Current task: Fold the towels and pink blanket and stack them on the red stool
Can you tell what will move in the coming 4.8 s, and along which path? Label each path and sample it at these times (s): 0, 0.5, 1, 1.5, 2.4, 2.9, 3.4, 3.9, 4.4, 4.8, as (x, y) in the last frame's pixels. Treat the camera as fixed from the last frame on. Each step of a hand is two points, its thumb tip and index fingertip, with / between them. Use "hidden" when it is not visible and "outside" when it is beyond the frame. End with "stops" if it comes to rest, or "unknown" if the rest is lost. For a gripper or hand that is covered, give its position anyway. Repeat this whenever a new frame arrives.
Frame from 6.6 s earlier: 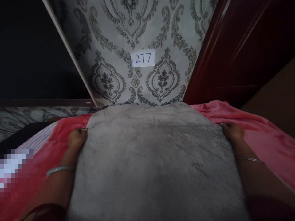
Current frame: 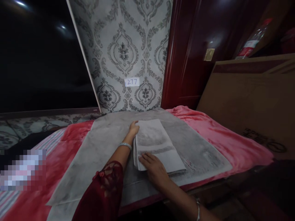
left hand: (141, 126)/(137, 121) (137, 130)/(135, 125) (136, 128)/(135, 130) (134, 126)/(134, 125) (133, 125)/(133, 123) (145, 136)/(144, 128) (148, 155)/(147, 142) (148, 161)/(145, 145) (150, 166)/(149, 150) (138, 165)/(137, 153)
right hand: (149, 166)/(138, 158) (146, 170)/(137, 163) (145, 172)/(137, 165) (144, 172)/(136, 165) (145, 177)/(140, 166) (152, 156)/(149, 144) (153, 155)/(150, 144) (157, 146)/(156, 137) (154, 139)/(153, 131) (144, 128)/(141, 123)

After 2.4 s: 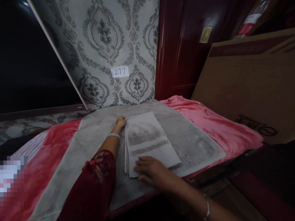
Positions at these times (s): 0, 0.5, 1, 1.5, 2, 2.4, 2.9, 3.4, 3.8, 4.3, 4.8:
gray towel: (133, 145) (130, 147) (130, 147) (130, 147) (130, 147) (130, 147) (129, 148) (127, 150) stops
left hand: (125, 120)/(125, 118) (138, 132)/(137, 123) (141, 152)/(140, 138) (142, 158)/(139, 141) (144, 163)/(143, 146) (131, 165)/(130, 152) (133, 166)/(126, 149) (128, 169)/(130, 156) (142, 170)/(137, 150) (138, 178)/(134, 157) (47, 208)/(47, 198)
right hand: (139, 176)/(133, 165) (146, 152)/(142, 140) (147, 151)/(144, 140) (150, 141)/(149, 132) (147, 133)/(147, 125) (136, 123)/(133, 118) (127, 121)/(127, 120) (125, 122)/(125, 122) (122, 128)/(119, 123) (123, 131)/(122, 124) (118, 176)/(112, 164)

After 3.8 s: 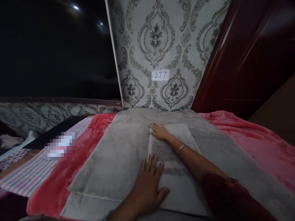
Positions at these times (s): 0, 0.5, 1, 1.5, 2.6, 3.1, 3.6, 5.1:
gray towel: (152, 157) (152, 157) (152, 157) (152, 160) (152, 157) (154, 158) hidden (170, 156)
left hand: (168, 191)/(165, 163) (162, 199)/(160, 170) (82, 180)/(83, 171) (84, 177)/(79, 182) (87, 173)/(79, 177) (88, 166)/(82, 170) unknown
right hand: (149, 131)/(147, 125) (150, 134)/(150, 127) (139, 181)/(135, 165) (140, 179)/(135, 164) (135, 181)/(132, 163) (135, 182)/(133, 162) (174, 136)/(164, 131) (204, 174)/(206, 176)

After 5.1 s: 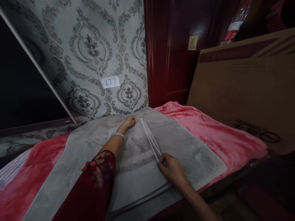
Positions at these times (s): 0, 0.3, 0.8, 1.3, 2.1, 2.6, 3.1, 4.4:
left hand: (137, 122)/(135, 123) (142, 124)/(139, 125) (143, 123)/(141, 125) (143, 121)/(143, 122) (135, 126)/(131, 127) (118, 140)/(114, 143) (121, 161)/(110, 146) (115, 192)/(107, 172)
right hand: (160, 163)/(161, 163) (164, 163)/(165, 164) (164, 162)/(165, 162) (165, 163)/(164, 158) (164, 166)/(163, 155) (157, 152)/(158, 146) (154, 153)/(154, 143) (118, 138)/(118, 132)

